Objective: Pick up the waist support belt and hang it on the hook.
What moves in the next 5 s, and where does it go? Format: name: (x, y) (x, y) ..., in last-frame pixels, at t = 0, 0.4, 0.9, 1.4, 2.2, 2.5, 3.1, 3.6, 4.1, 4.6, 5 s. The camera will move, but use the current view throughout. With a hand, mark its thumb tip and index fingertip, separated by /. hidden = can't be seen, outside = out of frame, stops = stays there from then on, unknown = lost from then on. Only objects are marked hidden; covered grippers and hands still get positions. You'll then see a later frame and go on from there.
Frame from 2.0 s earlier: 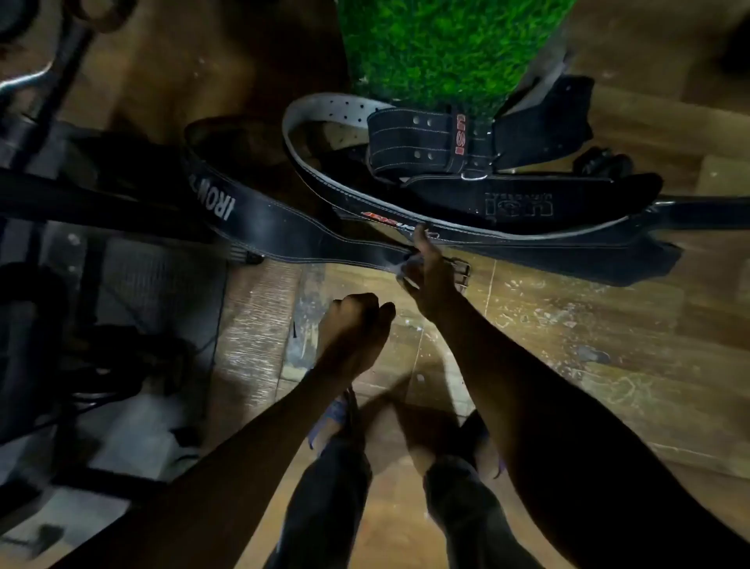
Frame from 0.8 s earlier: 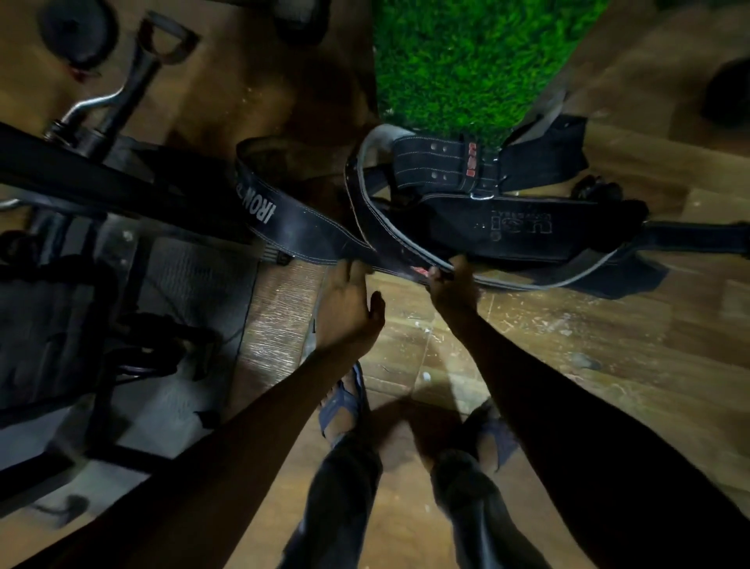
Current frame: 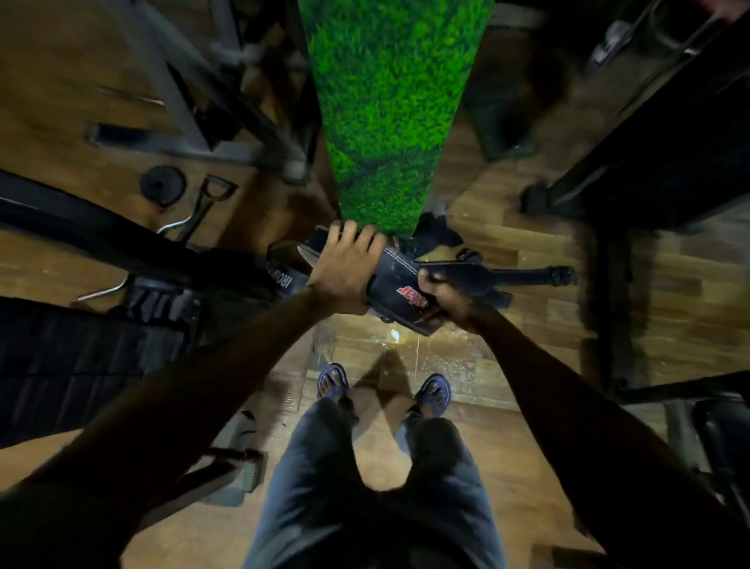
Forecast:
black Tenstar belt with red star logo: (401, 291) (416, 194) (383, 234) (407, 236) (379, 193) (356, 228) (358, 247) (340, 210) (346, 189) (318, 166) (314, 174)
left hand: (365, 303)/(374, 240) (409, 241)/(356, 166) (399, 210)/(387, 203) (391, 200)/(402, 198) (356, 215)/(365, 163) (331, 94)/(332, 84) outside outside outside outside outside
right hand: (415, 274)/(412, 284) (431, 217)/(451, 238) (416, 212)/(412, 212) (406, 218)/(398, 216) (380, 129)/(385, 114) (346, 214)/(359, 164) (342, 86)/(353, 65) outside unknown

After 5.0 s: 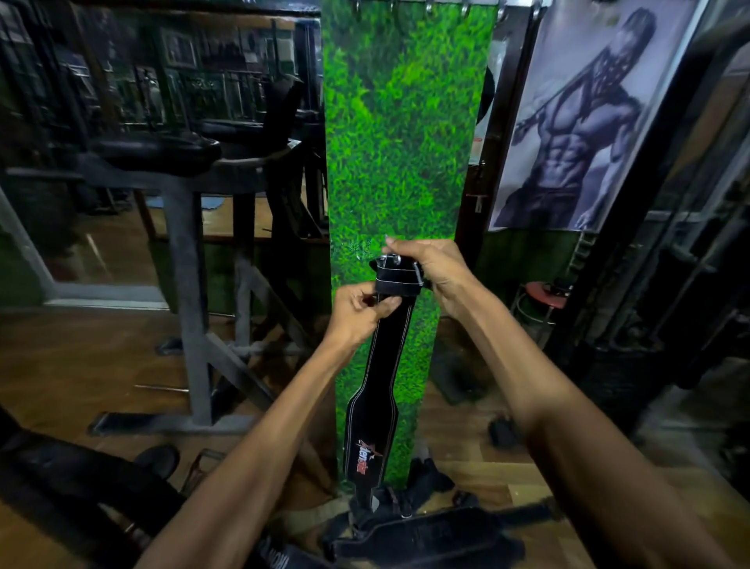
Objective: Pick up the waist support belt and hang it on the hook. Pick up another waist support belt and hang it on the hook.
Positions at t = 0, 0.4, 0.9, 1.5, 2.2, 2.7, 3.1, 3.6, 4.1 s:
black Tenstar belt with red star logo: (370, 428) (372, 434) (394, 414) (482, 306) (493, 239) (481, 253) (478, 264) stops
left hand: (394, 302)/(395, 285) (393, 294)/(395, 282) (427, 277)/(430, 262) (490, 102)/(490, 114) (533, 6)/(523, 10) (512, 75)/(495, 84) (467, 205)/(458, 219) (423, 338)/(417, 351) (378, 481)/(375, 490)
right hand: (384, 247)/(384, 254) (415, 226)/(399, 255) (448, 220)/(448, 218) (516, 104)/(513, 107) (556, 9)/(555, 13) (546, 78)/(534, 93) (508, 204)/(511, 213) (438, 346)/(438, 348) (394, 479)/(401, 492)

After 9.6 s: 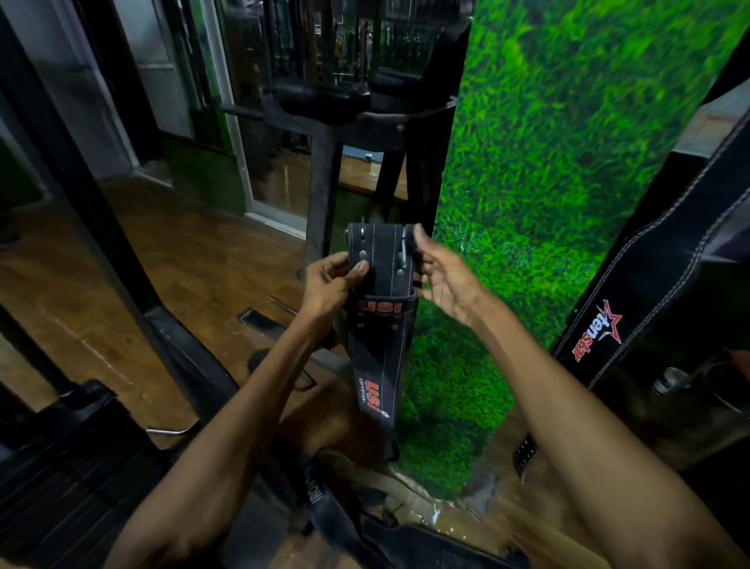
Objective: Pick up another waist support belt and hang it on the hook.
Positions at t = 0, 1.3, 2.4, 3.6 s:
wide black belt with red USI logo: (377, 370) (380, 359) (593, 275) (634, 271)
left hand: (364, 268)/(367, 266) (386, 266)/(389, 257) outside outside
right hand: (404, 241)/(394, 254) (443, 215)/(433, 228) outside outside

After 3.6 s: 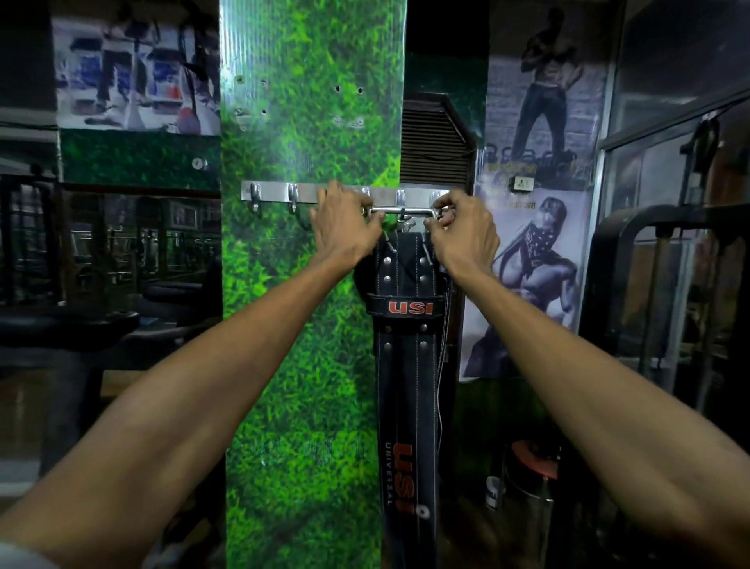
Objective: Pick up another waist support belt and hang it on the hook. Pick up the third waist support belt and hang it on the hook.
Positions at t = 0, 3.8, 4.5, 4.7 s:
left hand: (383, 211)/(371, 200) outside outside outside
right hand: (427, 218)/(435, 206) outside outside outside

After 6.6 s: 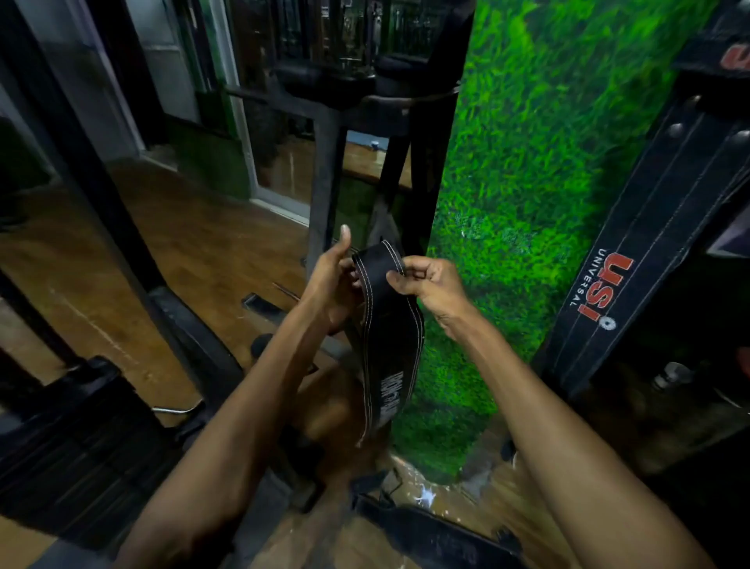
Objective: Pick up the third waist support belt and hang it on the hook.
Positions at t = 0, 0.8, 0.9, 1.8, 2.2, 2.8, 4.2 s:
black Iron Blast leather belt: (391, 364) (382, 388) (383, 405) (375, 383) (379, 395) (380, 387) (539, 278)
left hand: (366, 235)/(385, 265) (377, 249)/(377, 250) (377, 261)/(378, 249) (402, 267)/(409, 244) (406, 263)/(410, 248) (422, 244)/(424, 219) outside
right hand: (384, 278)/(390, 273) (389, 293)/(393, 278) (405, 283)/(403, 273) (486, 173)/(440, 217) (470, 159)/(414, 211) (411, 234)/(416, 214) outside

